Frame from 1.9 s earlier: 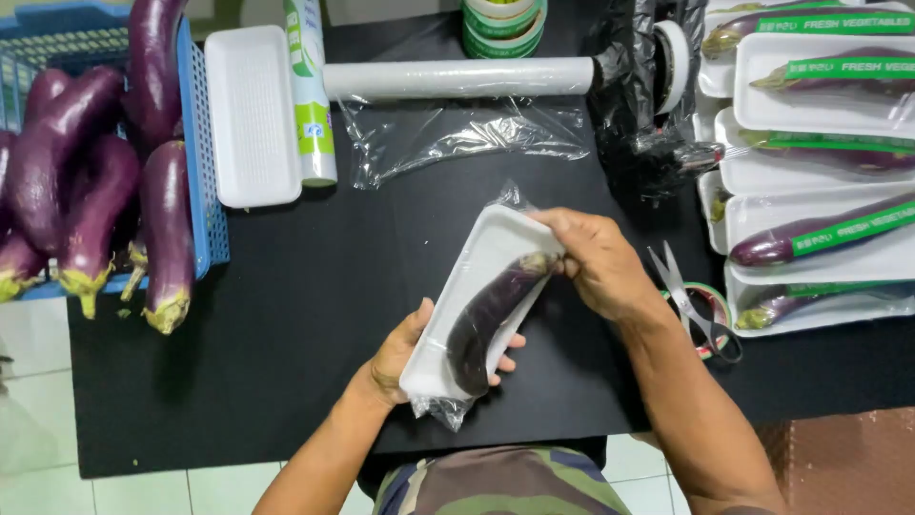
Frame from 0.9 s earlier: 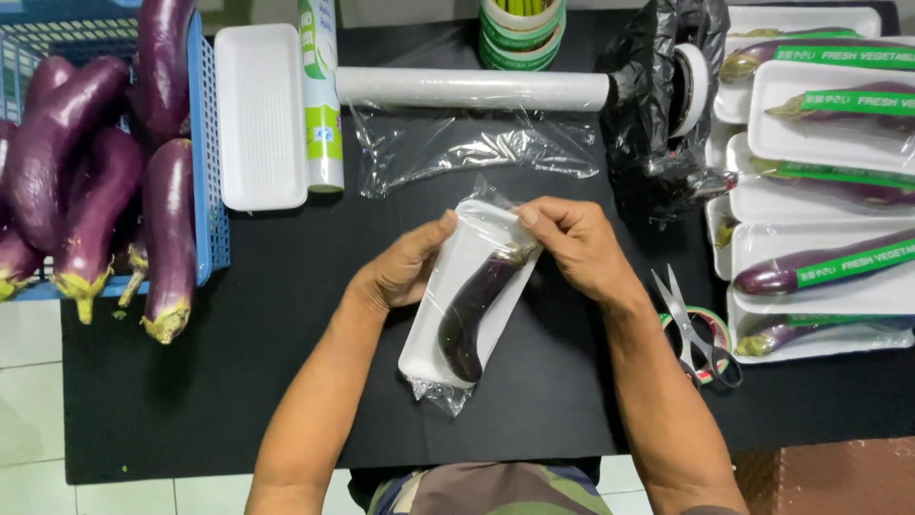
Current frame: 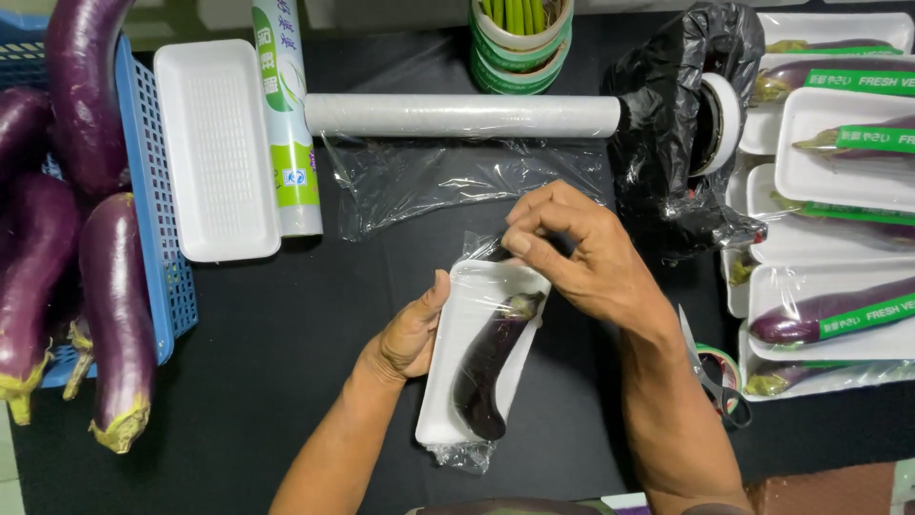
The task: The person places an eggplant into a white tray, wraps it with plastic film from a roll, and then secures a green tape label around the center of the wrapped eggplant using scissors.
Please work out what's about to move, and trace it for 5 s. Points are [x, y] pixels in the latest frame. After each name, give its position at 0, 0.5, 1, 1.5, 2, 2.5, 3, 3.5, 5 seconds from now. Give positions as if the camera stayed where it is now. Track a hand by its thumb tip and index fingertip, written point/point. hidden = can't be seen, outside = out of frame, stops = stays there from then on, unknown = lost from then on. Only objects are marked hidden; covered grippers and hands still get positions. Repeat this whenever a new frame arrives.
film-wrapped white tray with eggplant: [480, 355] [485, 365] [489, 371] [481, 361] [478, 363] [475, 369] [473, 378] [467, 391] [462, 377]
left hand: [452, 263]/[523, 272] [459, 286]/[526, 291] [459, 284]/[527, 292] [437, 281]/[532, 293] [448, 280]/[525, 294] [451, 295]/[525, 305] [464, 308]/[526, 331] [486, 326]/[537, 353] [455, 304]/[535, 331]
right hand: [507, 237]/[506, 247] [483, 264]/[493, 260] [477, 272]/[484, 279] [506, 292]/[519, 278] [507, 298]/[506, 297] [482, 311]/[486, 310] [486, 323]/[482, 322] [503, 342]/[510, 337] [524, 310]/[536, 326]

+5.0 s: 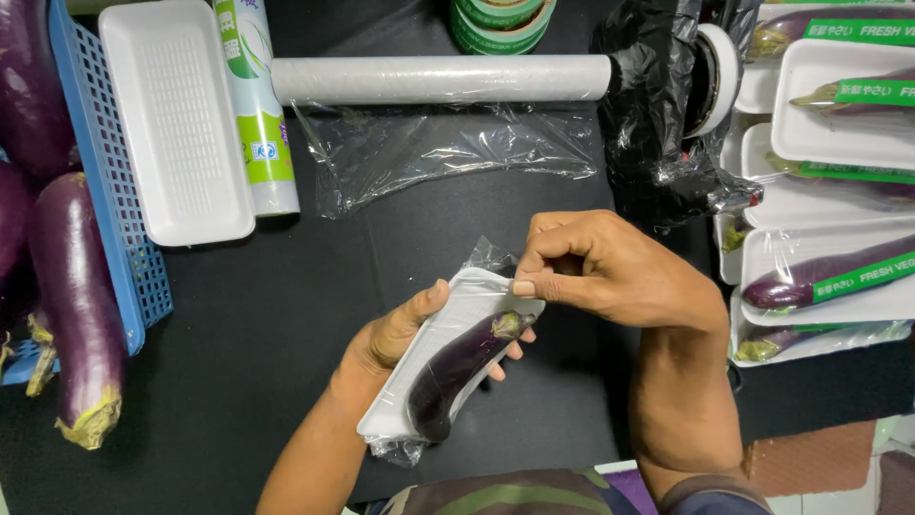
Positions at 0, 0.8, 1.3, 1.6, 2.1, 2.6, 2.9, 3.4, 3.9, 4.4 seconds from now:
left hand: [441, 284]/[525, 310] [440, 281]/[522, 305] [458, 347]/[531, 325] [434, 298]/[520, 316] [430, 299]/[523, 316] [436, 309]/[527, 334] [443, 305]/[529, 321] [425, 277]/[530, 318] [424, 276]/[530, 310] [427, 279]/[523, 296]
right hand: [513, 288]/[525, 304] [471, 271]/[493, 289] [465, 264]/[485, 287] [488, 239]/[495, 273] [517, 282]/[521, 289] [521, 285]/[532, 295] [491, 292]/[504, 301] [519, 296]/[525, 301] [518, 275]/[526, 293] [506, 293]/[511, 295]

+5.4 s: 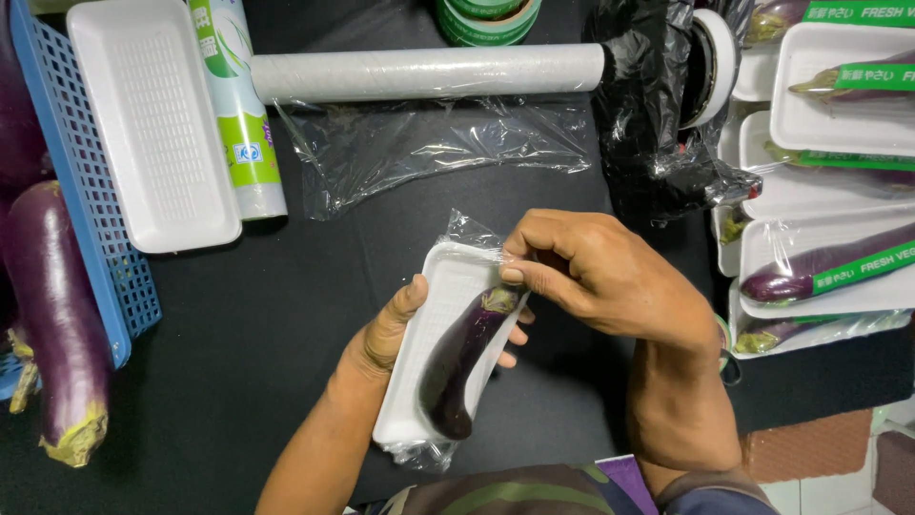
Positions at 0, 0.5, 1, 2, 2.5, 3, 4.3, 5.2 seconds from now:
film-wrapped white tray with eggplant: [452, 345] [449, 342] [453, 376] [465, 483] [500, 465] [492, 481] [494, 466] [500, 466]
left hand: [418, 282]/[518, 290] [439, 273]/[451, 243] [475, 293]/[465, 291] [460, 358]/[462, 368] [486, 381]/[480, 385] [489, 421]/[499, 418] [480, 396]/[500, 382] [496, 414]/[495, 367]
right hand: [504, 268]/[514, 277] [487, 274]/[506, 274] [494, 300]/[510, 298] [495, 383]/[491, 375] [521, 394]/[508, 388] [503, 417]/[484, 398] [529, 400]/[514, 401] [553, 386]/[550, 374]

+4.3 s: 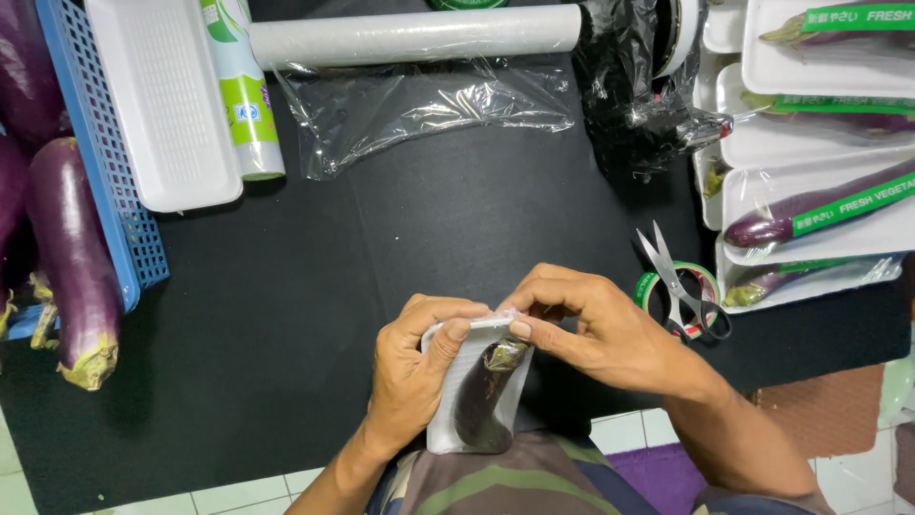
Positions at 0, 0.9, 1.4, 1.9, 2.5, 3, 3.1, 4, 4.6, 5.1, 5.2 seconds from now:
film-wrapped white tray with eggplant: [479, 388] [483, 386] [486, 393] [486, 391] [491, 391] [495, 389] [496, 389] [493, 387] [503, 391] stops
left hand: [464, 321]/[486, 314] [479, 336]/[479, 297] [488, 344]/[497, 316] [501, 351]/[506, 324] [516, 331]/[498, 336] [516, 333]/[501, 335] [523, 345]/[505, 336] [511, 326]/[493, 329] [518, 342]/[510, 331] [517, 331]/[514, 328] [517, 329]/[517, 326]
right hand: [511, 324]/[498, 330] [533, 309]/[531, 301] [507, 354]/[511, 365] [531, 354]/[529, 355] [541, 329]/[542, 342] [546, 327]/[555, 343] [549, 321]/[554, 342] [549, 332]/[539, 330] [534, 351]/[527, 351] [559, 343]/[567, 349] [558, 343]/[567, 348]

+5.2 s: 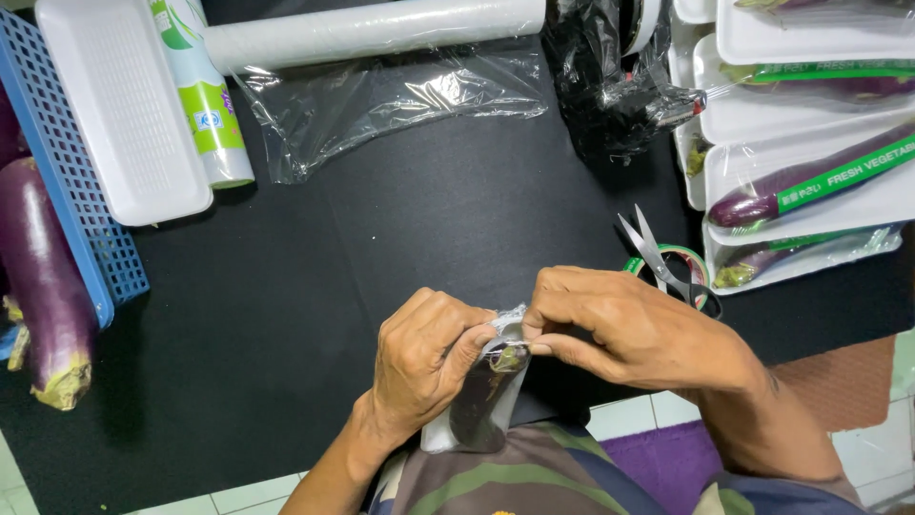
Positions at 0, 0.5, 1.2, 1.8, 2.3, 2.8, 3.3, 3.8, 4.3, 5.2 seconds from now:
left hand: [488, 329]/[492, 325] [495, 329]/[496, 326] [509, 341]/[499, 327] [499, 332]/[489, 333] [506, 339]/[489, 348] [497, 332]/[483, 350] [506, 342]/[507, 342] [505, 341]/[510, 343] stops
right hand: [530, 342]/[542, 345] [546, 342]/[547, 340] [532, 323]/[547, 330] [526, 329]/[532, 333] [521, 331]/[533, 339] [504, 332]/[522, 347] [510, 334]/[513, 342] [532, 267]/[528, 293] [677, 72]/[662, 96] [680, 124]/[681, 156]

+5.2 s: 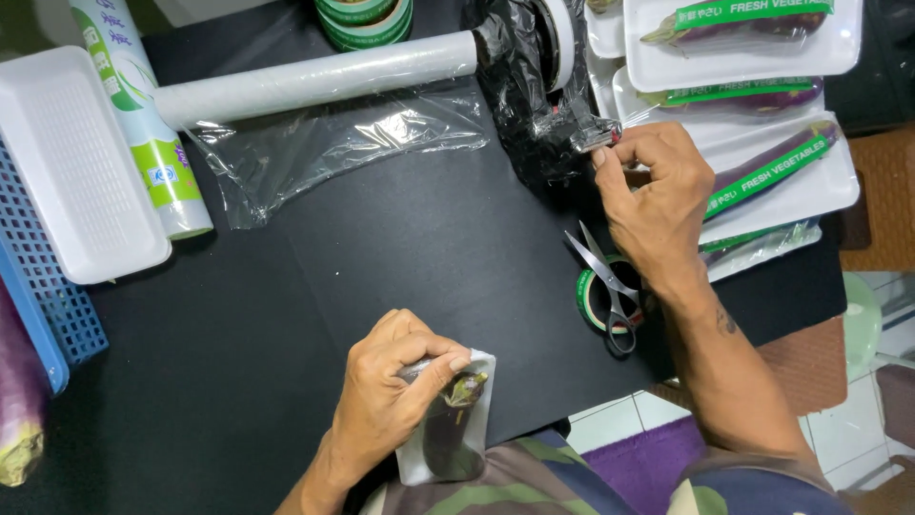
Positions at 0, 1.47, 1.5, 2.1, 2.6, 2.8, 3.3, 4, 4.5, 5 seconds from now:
film-wrapped white tray with eggplant: [446, 418] [447, 434] [448, 433] [447, 433] [451, 441] [452, 450] [461, 445] [456, 442] [451, 452] [462, 456]
small piece of clear tape: hidden hidden hidden hidden hidden hidden [589, 140] [528, 385] [509, 398] [496, 408]
left hand: [463, 353]/[465, 360] [467, 369]/[469, 378] [467, 369]/[469, 378] [467, 368]/[469, 377] [471, 374]/[474, 383] [472, 380]/[474, 389] [473, 378]/[474, 390] [479, 383]/[481, 392] [490, 405]/[468, 407] [504, 429]/[500, 411]
right hand: [603, 145]/[608, 174] [591, 150]/[588, 168] [591, 149]/[588, 168] [598, 149]/[605, 169] [604, 146]/[620, 180] [603, 152]/[610, 174] [585, 147]/[574, 167] [540, 383]/[559, 393] [477, 385]/[519, 381] [499, 416]/[471, 364]

